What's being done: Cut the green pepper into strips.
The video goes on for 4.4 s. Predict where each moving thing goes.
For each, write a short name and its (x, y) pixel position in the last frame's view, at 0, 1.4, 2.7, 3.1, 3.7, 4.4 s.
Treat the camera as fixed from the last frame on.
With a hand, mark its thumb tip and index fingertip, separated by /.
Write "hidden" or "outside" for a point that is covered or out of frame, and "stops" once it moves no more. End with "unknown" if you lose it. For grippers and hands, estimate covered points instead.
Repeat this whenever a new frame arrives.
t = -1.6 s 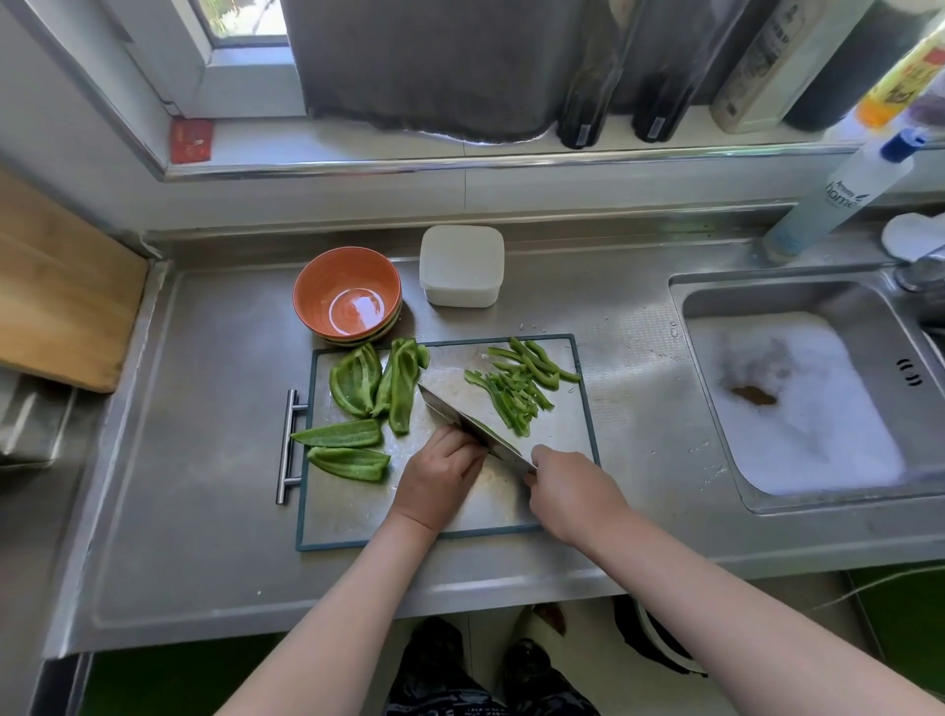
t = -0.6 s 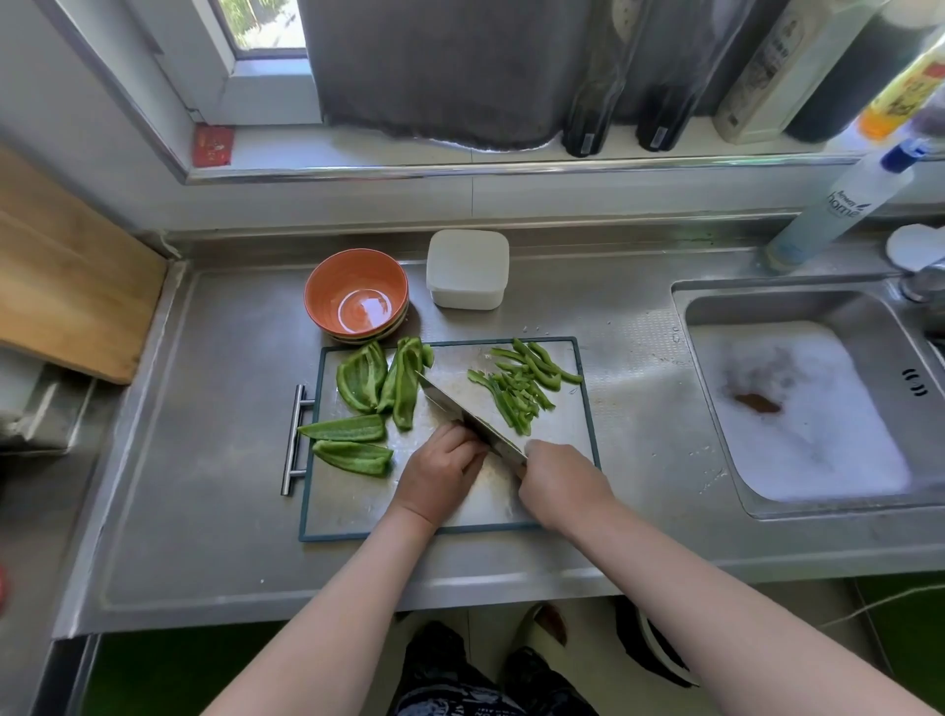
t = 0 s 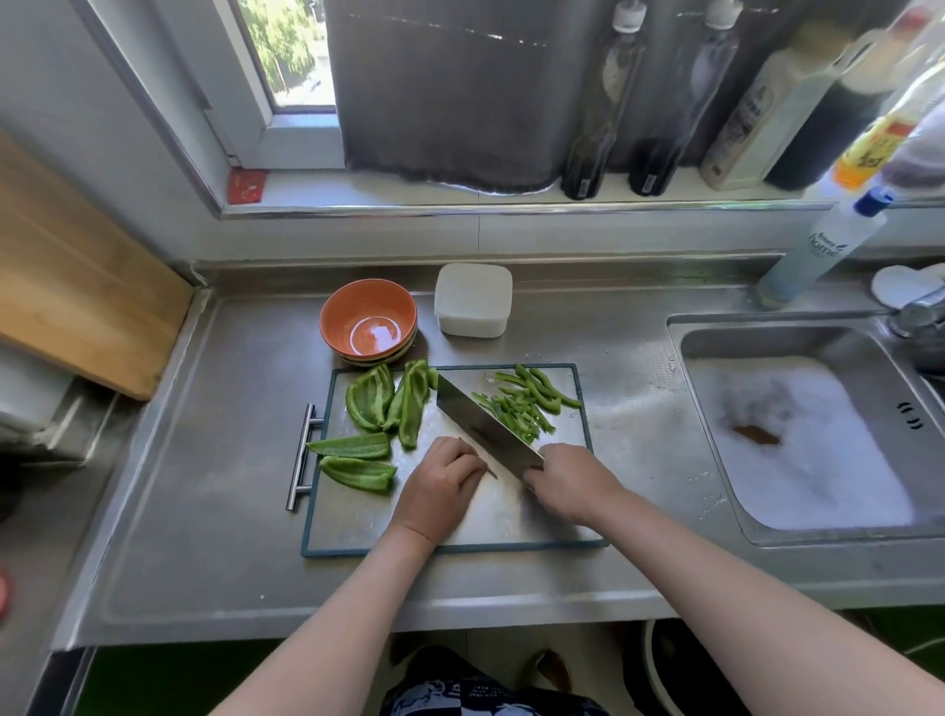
steel kitchen cleaver: (493, 430) (475, 375) (492, 371) (500, 386) (492, 433) (491, 439)
small curved green pepper piece: (428, 376) (424, 376) hidden (464, 432) (468, 447) (487, 456)
left hand: (479, 464)/(478, 468) (406, 385)/(414, 357) (437, 378)/(451, 372) (465, 421)/(473, 411) (456, 461)/(464, 450) (487, 457)/(486, 458)
right hand: (534, 470)/(540, 481) (506, 410)/(515, 430) (512, 406)/(519, 425) (523, 418)/(529, 435) (523, 468)/(529, 483) (536, 479)/(546, 486)

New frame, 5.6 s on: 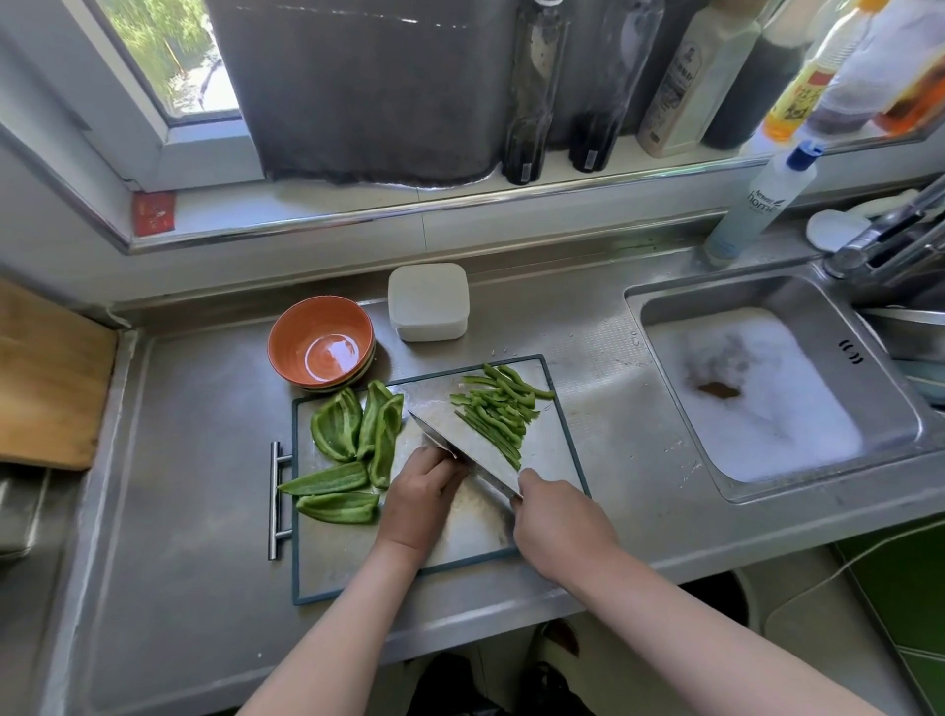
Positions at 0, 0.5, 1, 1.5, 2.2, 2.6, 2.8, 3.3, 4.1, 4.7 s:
steel kitchen cleaver: (472, 455) (450, 433) (464, 431) (487, 453) (510, 400) (510, 376) (509, 387) (494, 393) (511, 382) (501, 384)
left hand: (463, 465)/(459, 470) (461, 467)/(458, 471) (455, 475)/(456, 452) (457, 413)/(462, 403) (406, 378)/(411, 372) (475, 441)/(481, 434) (472, 449)/(474, 435) (459, 469)/(462, 446) (469, 421)/(475, 405) (477, 453)/(473, 449)
right hand: (530, 500)/(527, 502) (496, 469)/(500, 478) (499, 455)/(514, 470) (548, 455)/(538, 444) (567, 436)/(573, 438) (559, 427)/(565, 428) (553, 438)/(559, 443) (538, 442)/(546, 447) (553, 434)/(561, 440) (542, 435)/(551, 442)

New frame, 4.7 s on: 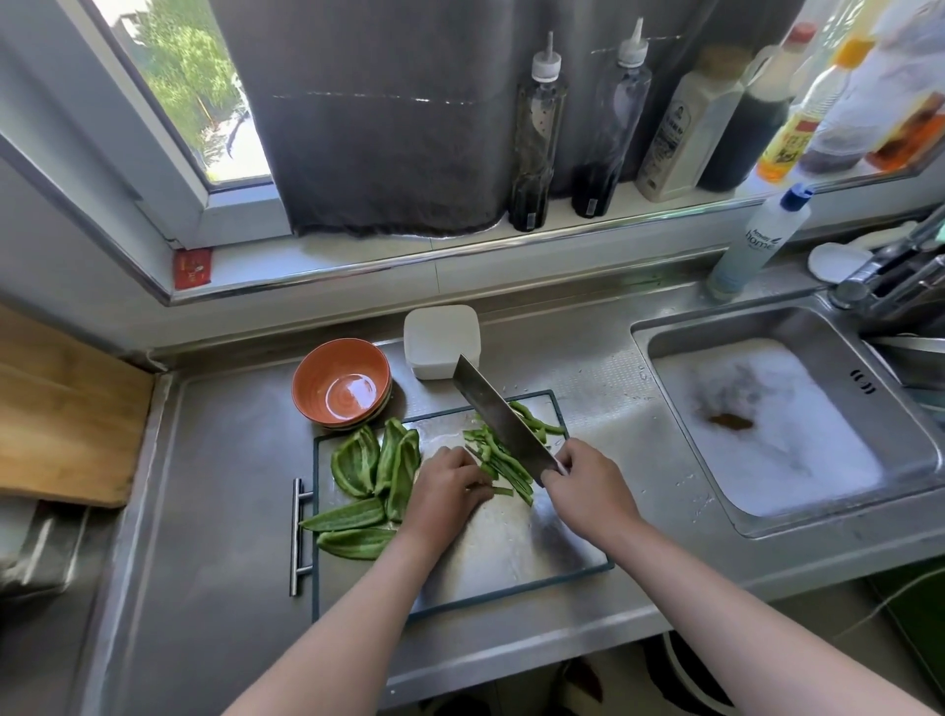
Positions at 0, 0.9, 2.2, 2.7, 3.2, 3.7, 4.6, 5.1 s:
steel kitchen cleaver: (511, 422) (491, 487) (508, 500) (509, 485) (498, 502) (489, 503) (476, 489) (508, 445)
left hand: (490, 488)/(485, 485) (482, 550)/(464, 530) (481, 499)/(473, 499) (454, 489)/(456, 474) (474, 512)/(471, 513) (475, 507)/(475, 512) (474, 507)/(471, 513) (461, 490)/(451, 462)
right hand: (551, 472)/(560, 478) (537, 518)/(550, 527) (549, 525)/(563, 537) (547, 511)/(561, 523) (541, 523)/(556, 530) (536, 525)/(547, 530) (527, 521)/(533, 529) (545, 473)/(562, 492)

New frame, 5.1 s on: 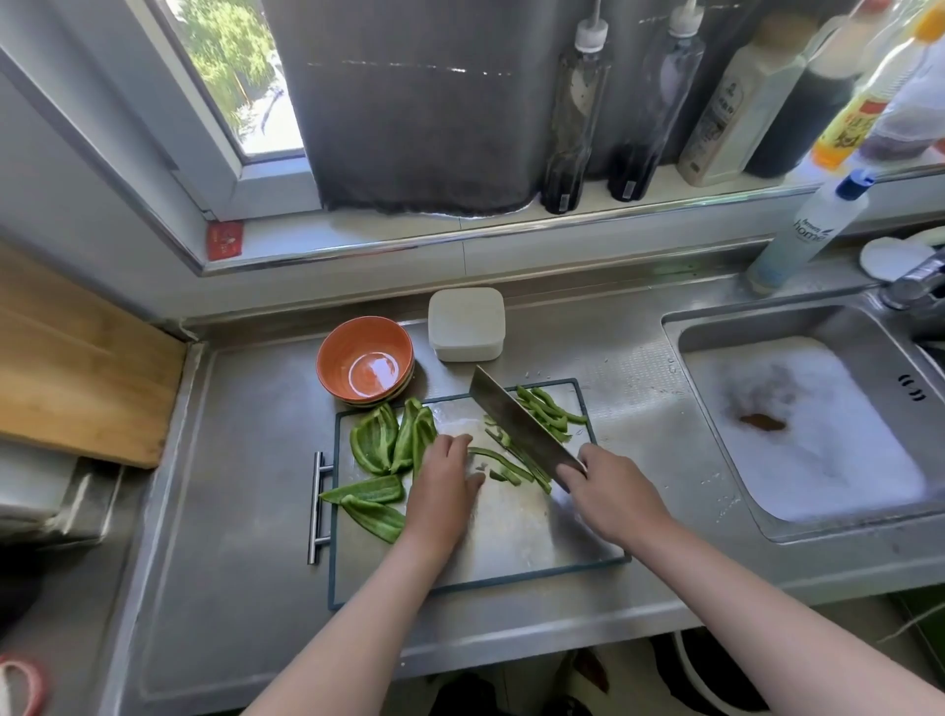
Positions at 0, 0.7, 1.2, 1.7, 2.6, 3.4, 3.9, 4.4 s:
steel kitchen cleaver: (529, 431) (535, 406) (534, 410) (530, 413) (520, 421) (478, 435) (490, 457) (497, 463)
long green pepper piece: (424, 438) (424, 438) (424, 438) (424, 438) (424, 438) (441, 466) (462, 478) (474, 488)
pile of green pepper strips: (536, 428) (530, 447) (529, 444) (529, 445) (529, 429) stops
left hand: (479, 474)/(470, 444) (497, 443)/(508, 433) (514, 453)/(503, 440) (501, 429)/(500, 424) (510, 472)/(499, 460) (418, 478)/(440, 449) (464, 499)/(469, 486) (454, 493)/(470, 476)
right hand: (565, 461)/(582, 482) (570, 440)/(585, 460) (568, 444)/(586, 463) (565, 447)/(579, 466) (555, 455)/(571, 474) (512, 465)/(525, 481) (525, 484)/(536, 503) (530, 494)/(543, 508)

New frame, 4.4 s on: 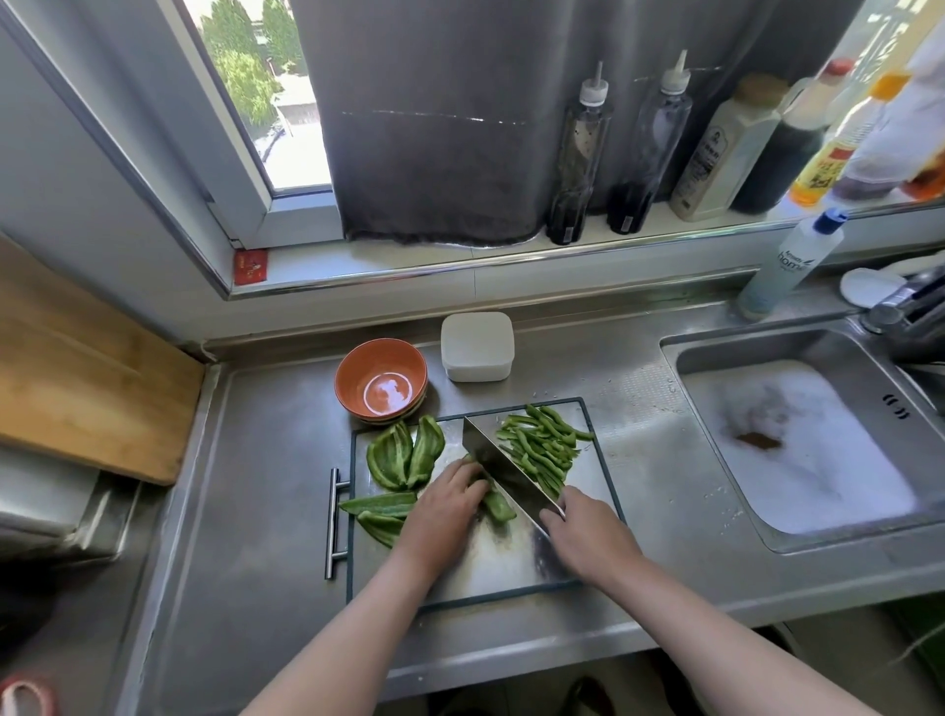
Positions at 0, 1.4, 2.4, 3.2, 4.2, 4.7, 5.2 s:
steel kitchen cleaver: (512, 475) (506, 491) (507, 481) (495, 488) (498, 472) (517, 454) (526, 474)
long green pepper piece: (492, 499) (513, 523) (511, 523) (504, 527) (503, 520) (496, 513) (490, 513)
left hand: (469, 507)/(485, 491) (503, 519)/(510, 511) (501, 515)/(507, 510) (495, 517)/(502, 509) (486, 513)/(497, 509) (478, 515)/(498, 502) (437, 426)/(449, 421)
right hand: (545, 505)/(557, 519) (562, 530)/(560, 520) (558, 526)/(556, 526) (547, 524)/(545, 523) (552, 517)/(547, 519) (559, 488)/(564, 496) (588, 498)/(577, 483)

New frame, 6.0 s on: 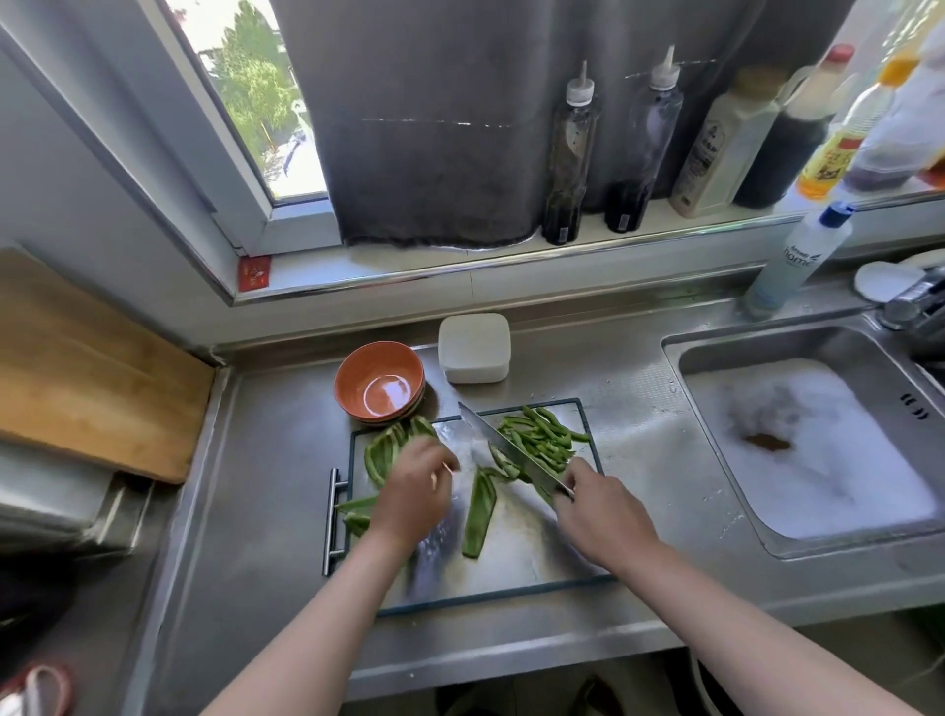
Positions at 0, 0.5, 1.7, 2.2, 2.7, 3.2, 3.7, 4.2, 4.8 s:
steel kitchen cleaver: (517, 452) (482, 492) (495, 485) (488, 470) (494, 478) (494, 500) (495, 491) (494, 472) (484, 502)
long green pepper piece: (478, 512) (485, 526) (489, 529) (489, 527) (492, 537) (490, 539) stops
left hand: (438, 466)/(453, 467) (477, 524)/(487, 508) (491, 501)/(494, 498) (489, 500)/(494, 498) (501, 513)/(490, 505) stops
right hand: (560, 488)/(564, 486) (521, 525)/(518, 510) (555, 535)/(546, 533) (537, 516)/(535, 522) (544, 510)/(543, 515) (548, 536)/(546, 536) (556, 531)/(550, 533) (541, 503)/(543, 515) (538, 534)/(536, 534)

